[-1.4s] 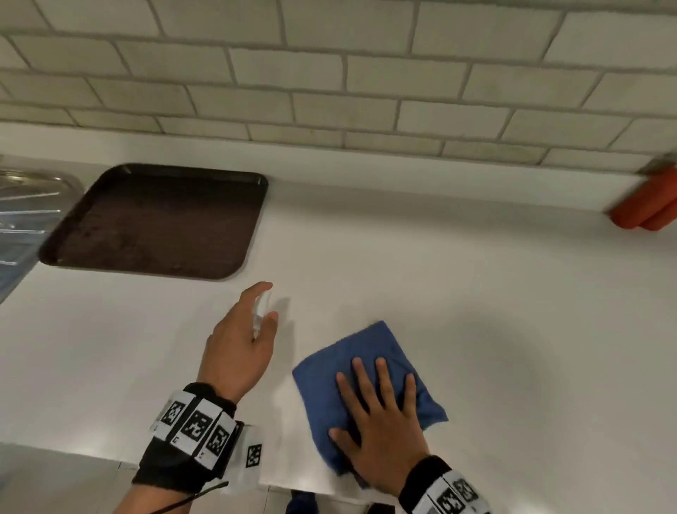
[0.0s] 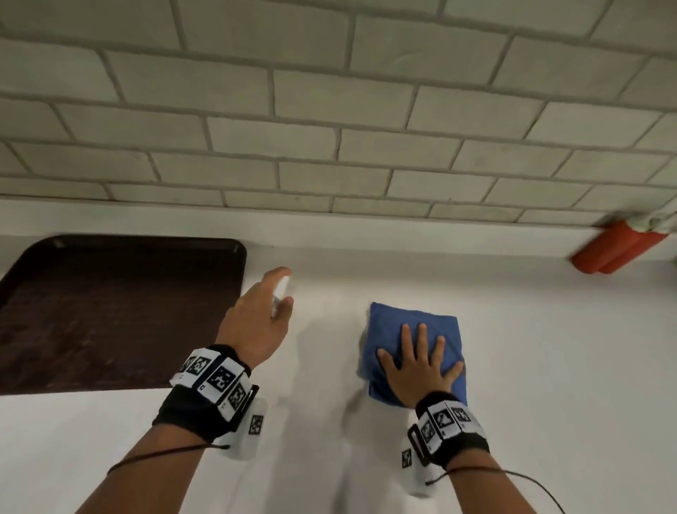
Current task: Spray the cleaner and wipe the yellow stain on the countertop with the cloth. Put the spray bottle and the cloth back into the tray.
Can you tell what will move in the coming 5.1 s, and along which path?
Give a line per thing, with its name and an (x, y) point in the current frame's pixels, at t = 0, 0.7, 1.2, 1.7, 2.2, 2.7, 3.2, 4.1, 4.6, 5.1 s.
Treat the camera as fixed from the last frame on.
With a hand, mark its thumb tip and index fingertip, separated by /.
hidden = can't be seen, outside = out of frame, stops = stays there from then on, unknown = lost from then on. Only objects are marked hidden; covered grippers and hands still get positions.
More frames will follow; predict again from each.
small clear spray bottle: (279, 294) (292, 311) (393, 358) (392, 381) (324, 372) (151, 322) (76, 265) (97, 257) (98, 264) (98, 264)
blue cloth: (413, 350) (352, 372) (436, 385) (434, 384) (438, 391) (307, 350) (158, 271) (183, 296) stops
left hand: (290, 299)/(290, 270) (308, 314)/(303, 282) (414, 359)/(410, 326) (417, 382)/(400, 355) (344, 371)/(335, 349) (164, 318)/(158, 296) (82, 257)/(79, 246) (105, 257)/(96, 250) (132, 370)/(133, 349) unknown
right hand: (381, 353)/(406, 327) (336, 408)/(332, 366) (457, 377)/(460, 347) (468, 356)/(474, 362) (454, 348)/(452, 350) (303, 294)/(311, 303) (139, 221)/(150, 226) (199, 295)/(218, 282) (256, 374)/(256, 360) unknown

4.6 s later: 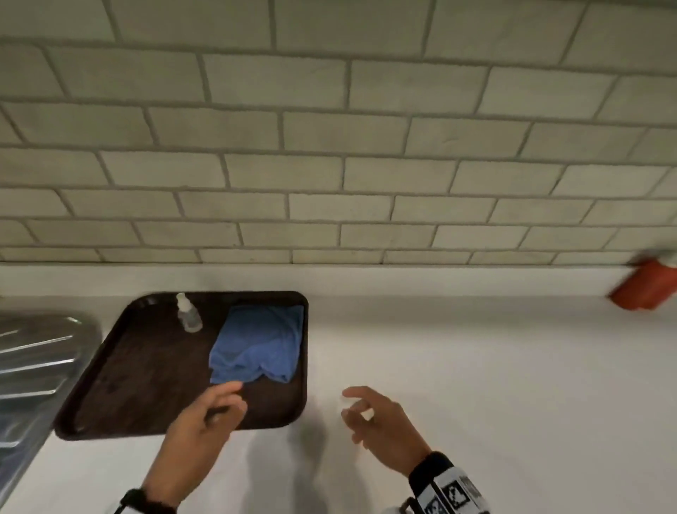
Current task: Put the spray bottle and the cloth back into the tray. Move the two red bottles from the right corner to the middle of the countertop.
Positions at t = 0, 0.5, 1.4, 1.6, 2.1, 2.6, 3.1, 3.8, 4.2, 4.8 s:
red squeeze bottle: (638, 284) (638, 284) (638, 284) (638, 284) (638, 284) (638, 284) (639, 283) (631, 287) (639, 326) (487, 389)
red squeeze bottle: (660, 291) (660, 291) (660, 291) (660, 291) (660, 291) (660, 291) (661, 284) (674, 284) outside (587, 373)

